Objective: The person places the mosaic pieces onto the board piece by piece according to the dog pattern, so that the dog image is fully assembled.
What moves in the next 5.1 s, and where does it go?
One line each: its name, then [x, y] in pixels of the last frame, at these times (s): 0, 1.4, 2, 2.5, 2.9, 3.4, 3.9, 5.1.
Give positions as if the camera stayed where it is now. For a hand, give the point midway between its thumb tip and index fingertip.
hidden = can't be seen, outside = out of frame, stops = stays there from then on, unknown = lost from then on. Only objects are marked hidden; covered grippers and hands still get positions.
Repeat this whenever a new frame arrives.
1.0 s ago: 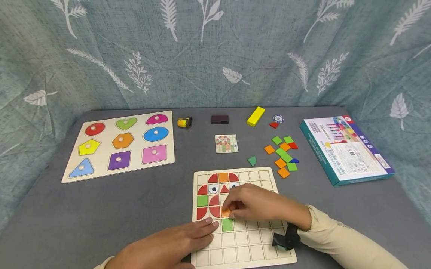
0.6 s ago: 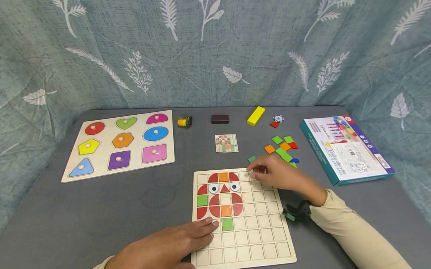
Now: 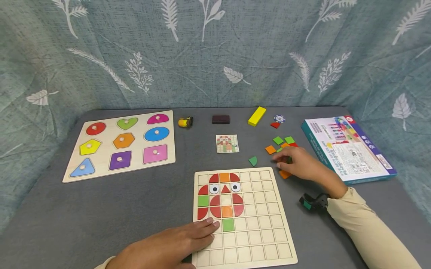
green square tile: [281, 151] [275, 151] [246, 176] [233, 219] [229, 238] stops
right hand: [264, 161] [264, 149] [235, 171] [223, 213] [218, 233] [217, 233] [234, 191] [281, 165]

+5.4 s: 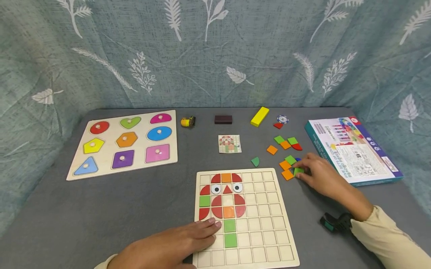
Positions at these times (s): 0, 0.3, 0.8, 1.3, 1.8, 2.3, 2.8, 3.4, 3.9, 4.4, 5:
green square tile: [298, 172] [291, 176] [264, 198] [243, 222] [234, 250] [232, 256] stops
right hand: [283, 170] [278, 173] [252, 193] [231, 215] [222, 242] [221, 245] [219, 253] [232, 213] [265, 176] [271, 172] [272, 175]

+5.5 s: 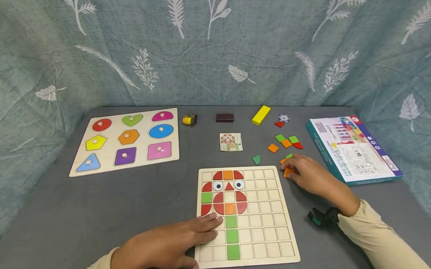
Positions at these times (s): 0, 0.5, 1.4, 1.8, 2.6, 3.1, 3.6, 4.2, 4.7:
orange square tile: [288, 173] [287, 168] [252, 203] [243, 218] stops
orange square tile: [284, 161] [284, 161] [284, 161] [284, 161] [284, 161] [288, 164] [287, 168] [262, 184] [248, 219]
right hand: [273, 171] [271, 169] [241, 198] [232, 212] [267, 164] [272, 163] [271, 168] [250, 182] [236, 213]

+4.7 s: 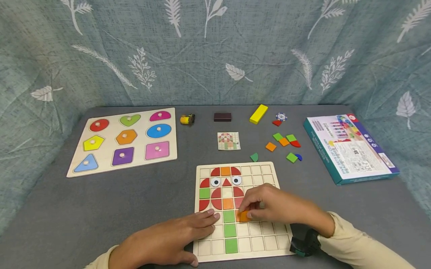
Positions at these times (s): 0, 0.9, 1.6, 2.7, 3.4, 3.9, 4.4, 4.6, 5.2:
orange square tile: [244, 217] [243, 229] stops
orange square tile: [271, 146] [271, 146] [271, 146] [269, 147] [259, 178] [252, 202] [252, 214] stops
right hand: [234, 211] [233, 214] [260, 159] [257, 146] [249, 174] [242, 198] [241, 208] [241, 209] [254, 172]

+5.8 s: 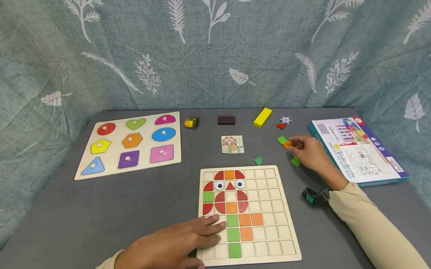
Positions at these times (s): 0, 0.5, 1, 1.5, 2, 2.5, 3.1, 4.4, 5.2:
orange square tile: [288, 145] [286, 145] [287, 145] [280, 152] [265, 191] [259, 230] [259, 233] stops
right hand: [279, 144] [275, 142] [274, 145] [269, 149] [255, 187] [248, 225] [246, 226] [270, 128] [267, 133]

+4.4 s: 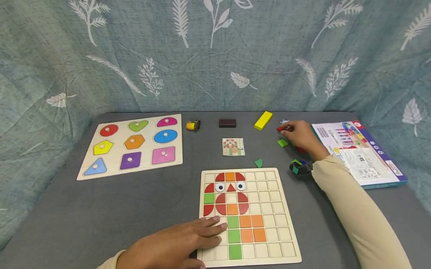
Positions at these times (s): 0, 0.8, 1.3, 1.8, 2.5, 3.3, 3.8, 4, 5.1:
red quarter-circle tile: [281, 129] [278, 136] [268, 146] [255, 171] [251, 186] stops
green square tile: [296, 141] [296, 141] [296, 141] [296, 141] [296, 141] [295, 141] [295, 141] [294, 141] [274, 154]
right hand: [270, 130] [267, 136] [257, 146] [244, 170] [239, 181] [275, 147] [282, 139] [281, 139] [264, 152]

